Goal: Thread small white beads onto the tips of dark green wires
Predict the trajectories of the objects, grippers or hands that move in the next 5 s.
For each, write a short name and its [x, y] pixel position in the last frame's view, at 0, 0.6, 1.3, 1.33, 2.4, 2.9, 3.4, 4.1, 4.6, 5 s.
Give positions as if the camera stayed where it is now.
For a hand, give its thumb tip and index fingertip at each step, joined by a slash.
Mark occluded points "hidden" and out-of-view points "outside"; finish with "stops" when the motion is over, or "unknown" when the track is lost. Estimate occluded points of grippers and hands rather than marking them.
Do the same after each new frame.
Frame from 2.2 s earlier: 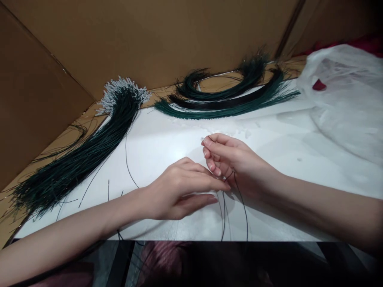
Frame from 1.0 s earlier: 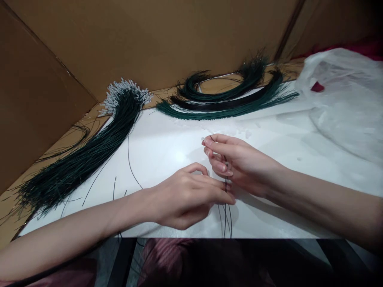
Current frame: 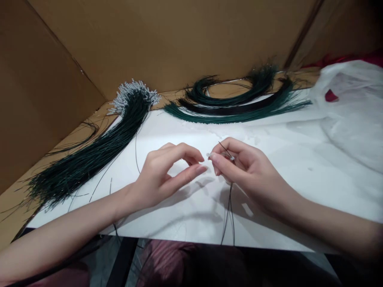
thin dark green wire: [233, 231] [229, 229] [228, 229] [228, 229] [227, 229] [227, 228] [227, 229] [228, 230] [226, 231] [224, 229]
thin dark green wire: [224, 231] [219, 231] stops
small white bead: [208, 155] [205, 173] [207, 178] [207, 178] [208, 180] [208, 181] [209, 183] [209, 184] [207, 182] [205, 178]
left hand: [203, 169]/[204, 164] [200, 177]/[203, 175] [202, 182]/[205, 178] [202, 183]/[205, 179] [202, 187]/[208, 181] [200, 185]/[208, 182] [201, 185]/[211, 184] [200, 187]/[211, 186] [203, 182]/[209, 182] [202, 176]/[209, 180]
right hand: [210, 155]/[214, 162] [212, 180]/[208, 175] [217, 175]/[211, 179] [217, 175]/[210, 179] [218, 176]/[212, 184] [219, 177]/[211, 185] [218, 179]/[211, 184] [218, 183]/[213, 184] [215, 181]/[210, 180] [209, 177]/[211, 180]

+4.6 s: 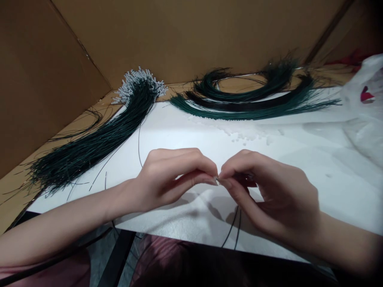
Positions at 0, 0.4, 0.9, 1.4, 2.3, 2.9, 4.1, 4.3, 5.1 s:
thin dark green wire: [237, 238] [236, 236] [237, 236] [237, 236] [237, 234] [238, 234] [243, 235] stops
left hand: [212, 181]/[219, 181] [212, 174]/[221, 180] [218, 179]/[222, 180] [213, 180]/[219, 184] [211, 182]/[219, 185] [208, 178]/[218, 179] [209, 181]/[218, 183] [207, 181]/[217, 181] [220, 184]/[219, 186]
right hand: [225, 180]/[220, 179] [220, 176]/[221, 179] [227, 175]/[219, 174] [229, 174]/[221, 179] [230, 180]/[222, 184] [226, 180]/[224, 183] [226, 181]/[222, 186] [228, 179]/[220, 185] [230, 182]/[221, 187]

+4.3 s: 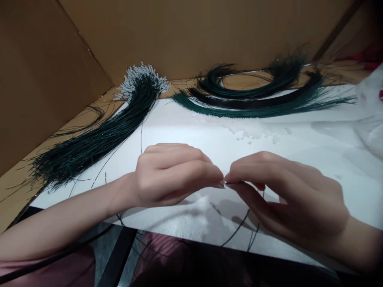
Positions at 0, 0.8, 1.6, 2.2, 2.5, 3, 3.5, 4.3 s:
thin dark green wire: [230, 238] [238, 237] [239, 237] [239, 238] [240, 238] [232, 238] [242, 236] [246, 237]
left hand: [213, 180]/[225, 181] [227, 184]/[227, 186] [227, 186]/[227, 186] [223, 185]/[227, 188] [224, 186]/[227, 186] [226, 189]/[229, 192] [221, 182]/[233, 187] [222, 186]/[226, 188]
right hand: [235, 179]/[228, 185] [237, 182]/[229, 187] [237, 183]/[233, 189] [235, 185]/[233, 189] [233, 189]/[235, 197] [238, 188]/[234, 198] [234, 175]/[240, 197] [225, 193]/[241, 199]

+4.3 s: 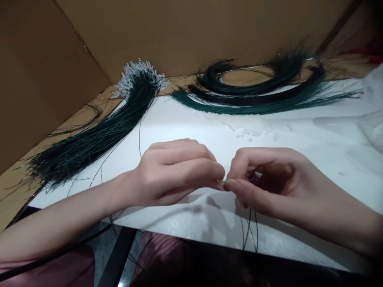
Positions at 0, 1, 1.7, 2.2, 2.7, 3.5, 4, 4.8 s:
thin dark green wire: [257, 238] [253, 237] [253, 238] [253, 238] [253, 239] [251, 237] [251, 237] [256, 245]
thin dark green wire: [246, 238] [236, 237] [235, 238] [237, 238] [237, 239] [235, 238] [234, 237] [238, 244]
left hand: [221, 184]/[225, 187] [213, 184]/[224, 187] [216, 183]/[223, 184] [214, 186]/[222, 184] [213, 186]/[218, 185] [223, 187]/[226, 186] [215, 187]/[224, 185] [211, 179]/[214, 182]
right hand: [225, 192]/[241, 198] [237, 188]/[234, 194] [238, 183]/[229, 189] [236, 181]/[231, 190] [233, 184]/[230, 196] [234, 184]/[228, 189] [235, 185]/[228, 191] [234, 178]/[235, 189]

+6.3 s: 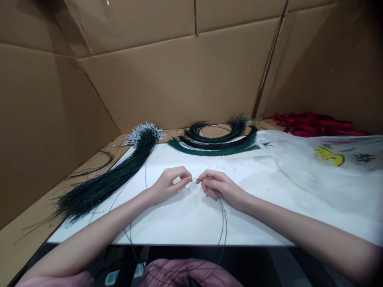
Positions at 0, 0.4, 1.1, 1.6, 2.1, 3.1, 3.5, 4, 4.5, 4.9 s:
thin dark green wire: [225, 242] [220, 241] [220, 242] [177, 245] [168, 245] [139, 207] hidden hidden hidden [171, 213]
thin dark green wire: [219, 242] [213, 240] [208, 240] [199, 243] [186, 239] [182, 226] [178, 227] [163, 219] [147, 232] [145, 208]
left hand: [190, 179]/[190, 184] [197, 177]/[195, 183] [230, 200]/[221, 207] [214, 209]/[201, 215] [201, 207]/[189, 215] [197, 191]/[186, 197] [187, 196]/[175, 206] [195, 164]/[184, 174] [173, 176]/[159, 188] [170, 145]/[162, 160]
right hand: [202, 182]/[198, 184] [208, 169]/[202, 168] [216, 161]/[213, 156] [223, 150]/[217, 152] [219, 152]/[213, 152] [203, 145]/[199, 148] unknown

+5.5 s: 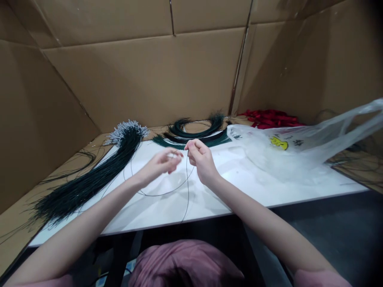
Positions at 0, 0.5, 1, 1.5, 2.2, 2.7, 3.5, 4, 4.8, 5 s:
thin dark green wire: [157, 195] [164, 191] [163, 198] [161, 206] [156, 221] [157, 219] [162, 207] [163, 205] [174, 197] [172, 197]
thin dark green wire: [188, 195] [142, 53] hidden hidden hidden hidden hidden hidden hidden hidden
thin dark green wire: hidden hidden hidden hidden hidden hidden [187, 152] [190, 152] [174, 186] [170, 201]
left hand: [183, 157]/[181, 156] [163, 52]/[172, 77] [315, 96]/[293, 106] [183, 142]/[182, 140] [180, 141]/[179, 138] [180, 140]/[180, 139] [191, 165]/[188, 168] [191, 159]/[189, 162] [157, 203]/[170, 201] [160, 218]/[169, 216]
right hand: [187, 141]/[187, 151] [197, 144]/[194, 143] unknown

